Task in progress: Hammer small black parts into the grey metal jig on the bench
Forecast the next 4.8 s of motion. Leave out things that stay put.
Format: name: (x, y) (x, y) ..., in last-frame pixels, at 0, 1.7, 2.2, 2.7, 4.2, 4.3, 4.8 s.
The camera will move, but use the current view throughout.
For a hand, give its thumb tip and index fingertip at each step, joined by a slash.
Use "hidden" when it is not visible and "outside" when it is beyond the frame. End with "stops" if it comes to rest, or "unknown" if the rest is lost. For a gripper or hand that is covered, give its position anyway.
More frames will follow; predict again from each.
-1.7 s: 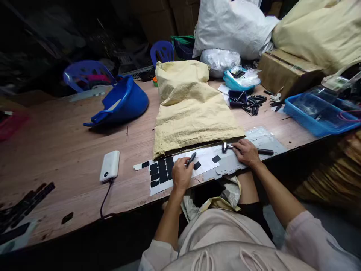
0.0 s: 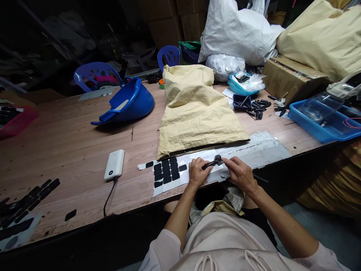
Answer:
small hammer with black handle: (241, 170) (258, 149) (258, 149) (258, 149) (258, 149) (259, 149) (259, 152)
left hand: (210, 167)/(211, 163) (209, 167)/(210, 166) (205, 197)/(206, 199) (201, 173)/(204, 175) (206, 168)/(205, 167) (209, 167)/(206, 163) (210, 165)/(209, 163)

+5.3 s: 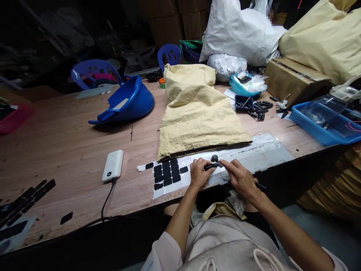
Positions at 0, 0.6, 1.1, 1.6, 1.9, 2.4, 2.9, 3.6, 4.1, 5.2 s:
small hammer with black handle: (238, 172) (240, 176) (254, 159) (253, 155) (252, 155) (252, 155) (252, 155) (252, 155) (252, 156) (238, 174)
small oblong black part: (210, 166) (210, 166) (211, 166) (223, 194) hidden hidden hidden hidden hidden hidden
small oblong black part: hidden hidden hidden hidden hidden hidden (187, 148) (204, 168) (210, 169) (208, 168)
left hand: (213, 168)/(212, 165) (213, 168)/(212, 165) (213, 168)/(213, 166) (220, 193)/(222, 190) (212, 201)/(211, 198) (191, 158)/(191, 156) (186, 150)/(184, 147) (203, 171)/(203, 167) (212, 171)/(212, 166) (212, 169)/(213, 166)
right hand: (229, 169)/(220, 161) (231, 170)/(221, 162) (242, 154)/(238, 151) (240, 153)/(237, 150) (240, 153)/(237, 149) (240, 153)/(237, 150) (240, 153)/(237, 150) (240, 153)/(237, 150) (239, 153)/(237, 150) (226, 169)/(221, 166)

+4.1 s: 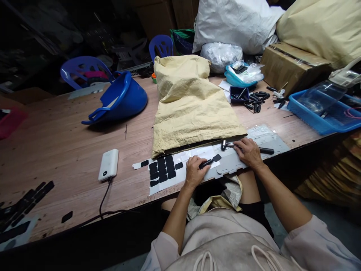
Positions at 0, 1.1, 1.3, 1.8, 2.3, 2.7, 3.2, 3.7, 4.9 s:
small hammer with black handle: (248, 148) (233, 167) (235, 165) (250, 153) (251, 144) stops
small oblong black part: (206, 163) (204, 162) (206, 161) (206, 161) (206, 162) (219, 183) hidden hidden hidden
left hand: (208, 165)/(208, 161) (208, 163)/(209, 160) (207, 163)/(209, 160) (207, 163)/(208, 160) (207, 164)/(208, 160) (216, 185)/(220, 181) (211, 191)/(210, 195) (214, 199)/(213, 194) (192, 139)/(190, 142)
right hand: (235, 146)/(233, 143) (221, 163)/(216, 160) (224, 161)/(219, 157) (237, 149)/(234, 147) (240, 143)/(238, 142) stops

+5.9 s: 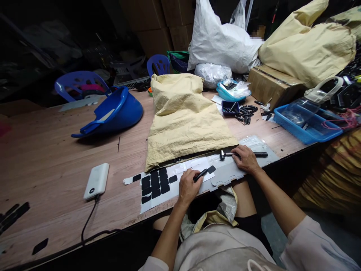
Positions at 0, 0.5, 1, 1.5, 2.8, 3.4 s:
small hammer with black handle: (244, 154) (243, 154) (244, 154) (244, 155) (227, 181) (239, 171)
right hand: (234, 155)/(231, 154) (233, 155)/(231, 153) (233, 155)/(231, 153) (232, 155)/(231, 153) (214, 176)/(210, 174) (225, 166)/(222, 163)

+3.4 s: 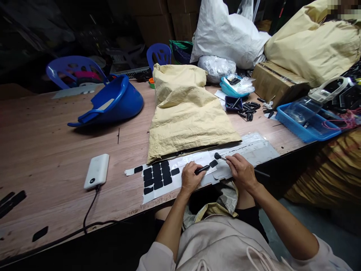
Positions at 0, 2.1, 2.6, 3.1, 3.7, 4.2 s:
small hammer with black handle: (241, 166) (244, 154) stops
left hand: (203, 171)/(203, 169) (202, 172)/(202, 171) (202, 172)/(203, 170) (202, 199)/(203, 203) (200, 175)/(202, 178) (178, 151)/(173, 150)

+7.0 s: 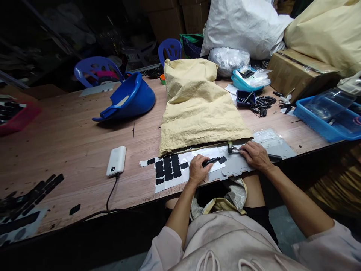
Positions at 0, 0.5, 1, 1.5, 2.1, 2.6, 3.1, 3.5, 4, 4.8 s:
small hammer with black handle: (254, 154) (235, 170) (239, 170) (262, 150) stops
left hand: (210, 163)/(210, 161) (211, 163)/(210, 161) (210, 163)/(211, 161) (211, 163)/(210, 161) (214, 194)/(214, 200) (218, 201)/(219, 202) (209, 152)/(208, 147) (197, 135)/(197, 136) (200, 141)/(198, 142) (208, 162)/(207, 160)
right hand: (240, 150)/(240, 150) (223, 165)/(216, 158) (227, 163)/(220, 157) (248, 147)/(246, 144) stops

